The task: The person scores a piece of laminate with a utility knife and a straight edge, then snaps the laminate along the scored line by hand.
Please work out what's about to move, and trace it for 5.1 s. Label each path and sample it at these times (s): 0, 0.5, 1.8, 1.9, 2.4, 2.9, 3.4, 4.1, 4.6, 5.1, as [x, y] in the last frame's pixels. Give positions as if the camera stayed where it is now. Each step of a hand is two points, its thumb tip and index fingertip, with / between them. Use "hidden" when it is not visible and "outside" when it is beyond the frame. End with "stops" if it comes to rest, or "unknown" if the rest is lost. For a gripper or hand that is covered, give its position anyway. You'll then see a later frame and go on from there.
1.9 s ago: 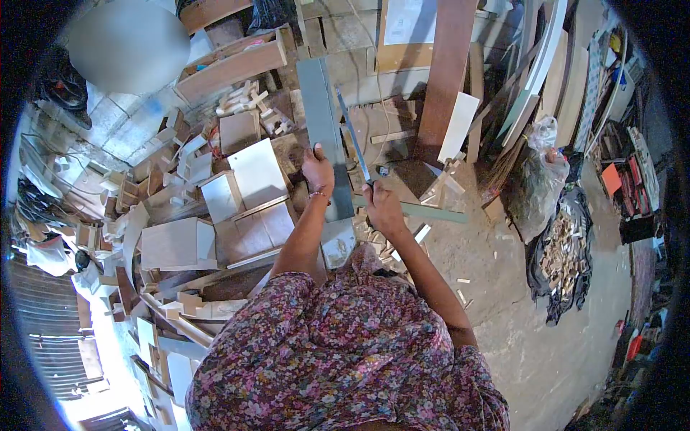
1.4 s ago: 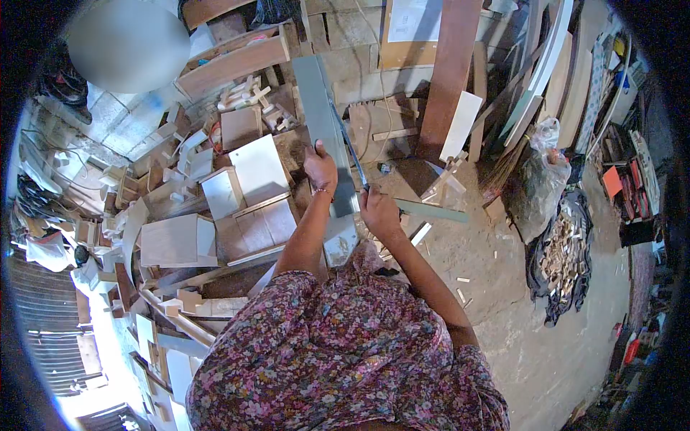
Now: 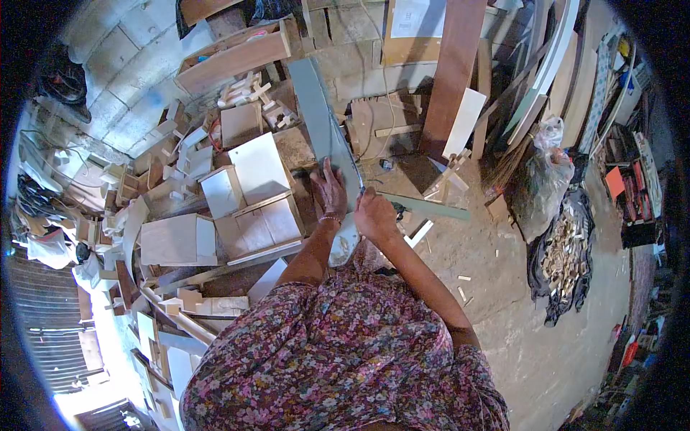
long gray-green laminate board: [320, 128] [326, 122] [321, 113] stops
left hand: [339, 172]/[327, 160] [331, 166]/[321, 154] [328, 163]/[322, 147] [328, 162]/[322, 147] [327, 162]/[321, 147] [328, 162]/[320, 146] [331, 160]/[320, 147] [328, 163]/[318, 150] [333, 163]/[321, 148] [331, 163]/[330, 148]
right hand: [359, 197]/[370, 197] [360, 199]/[370, 198] [347, 169]/[357, 176] [347, 169]/[357, 176] [353, 160]/[363, 166] [354, 174]/[362, 173] [355, 171]/[365, 172] [351, 176]/[359, 178] [355, 171]/[364, 171] [355, 168]/[363, 169]

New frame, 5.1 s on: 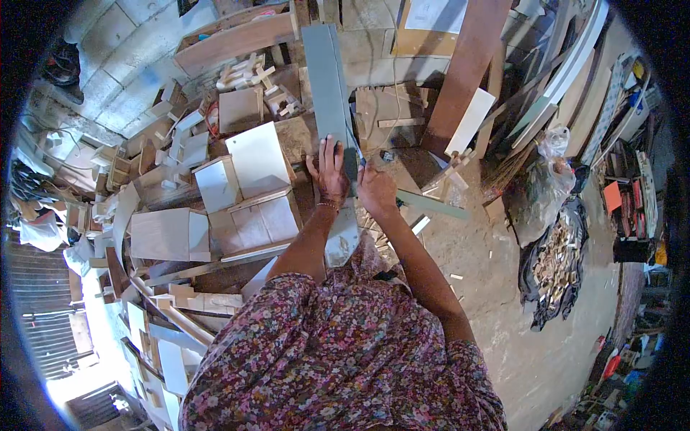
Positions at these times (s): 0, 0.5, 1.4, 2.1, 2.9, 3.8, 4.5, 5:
hand saw: [357, 150] [351, 137] [355, 154] [356, 145] [356, 147] [347, 132] stops
left hand: [337, 160]/[337, 143] [343, 154]/[336, 135] [337, 156]/[333, 136] [338, 155]/[332, 135] [340, 152]/[333, 136] [340, 149]/[332, 136] [333, 142]/[324, 123] [339, 141]/[328, 123]
right hand: [363, 168]/[371, 170] [351, 152]/[359, 154] [356, 173]/[365, 174] [359, 160]/[367, 162] [356, 164]/[364, 166] [348, 146]/[356, 145] stops

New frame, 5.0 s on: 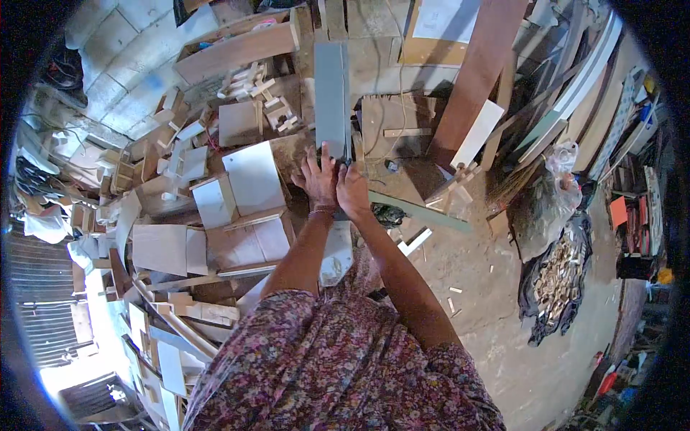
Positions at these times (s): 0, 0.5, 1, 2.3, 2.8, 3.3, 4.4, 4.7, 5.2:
hand saw: [347, 154] [346, 156] [351, 166] [348, 150] [349, 152] [351, 155] [354, 162] [354, 171] [355, 176]
right hand: [342, 167]/[348, 169] [344, 166]/[352, 168] [347, 182]/[356, 184] [343, 161]/[353, 162] [349, 165]/[357, 169] [351, 169]/[358, 170] [352, 175]/[362, 177] [353, 189]/[363, 192] [352, 193]/[362, 197]

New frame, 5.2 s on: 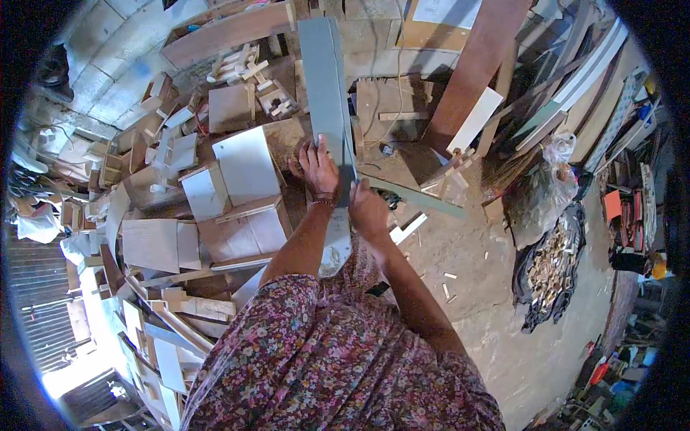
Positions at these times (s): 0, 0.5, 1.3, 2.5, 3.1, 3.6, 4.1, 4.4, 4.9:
hand saw: [355, 163] [354, 157] [350, 137] [352, 151] [355, 168] [357, 167] [353, 143] [351, 133] [357, 159]
left hand: [331, 155]/[320, 137] [329, 154]/[320, 137] [330, 156]/[321, 137] [334, 156]/[323, 137] [334, 157]/[320, 139] [329, 156]/[321, 139] [345, 157]/[324, 137] [340, 157]/[324, 137] [329, 156]/[322, 137]
right hand: [352, 181]/[362, 185] [353, 173]/[364, 172] [350, 151]/[357, 154] [351, 164]/[361, 165] [355, 183]/[364, 188] [355, 179]/[362, 183] [351, 157]/[361, 160] [350, 148]/[356, 153] [356, 178]/[367, 181]

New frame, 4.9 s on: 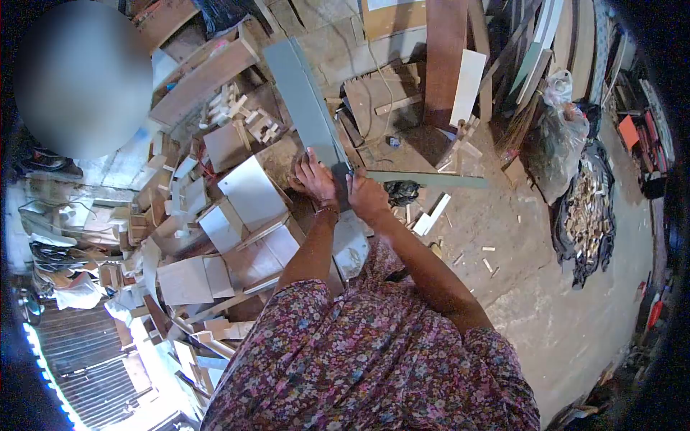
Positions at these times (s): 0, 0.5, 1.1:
long gray-green laminate board: [309, 116] [308, 118] [287, 131]
hand saw: [345, 159] [346, 167] [328, 173]
left hand: [322, 165]/[308, 149] [325, 171]/[311, 158] [317, 187]/[303, 175]
right hand: [349, 177]/[361, 178] [344, 178]/[356, 175] [328, 184]/[338, 178]

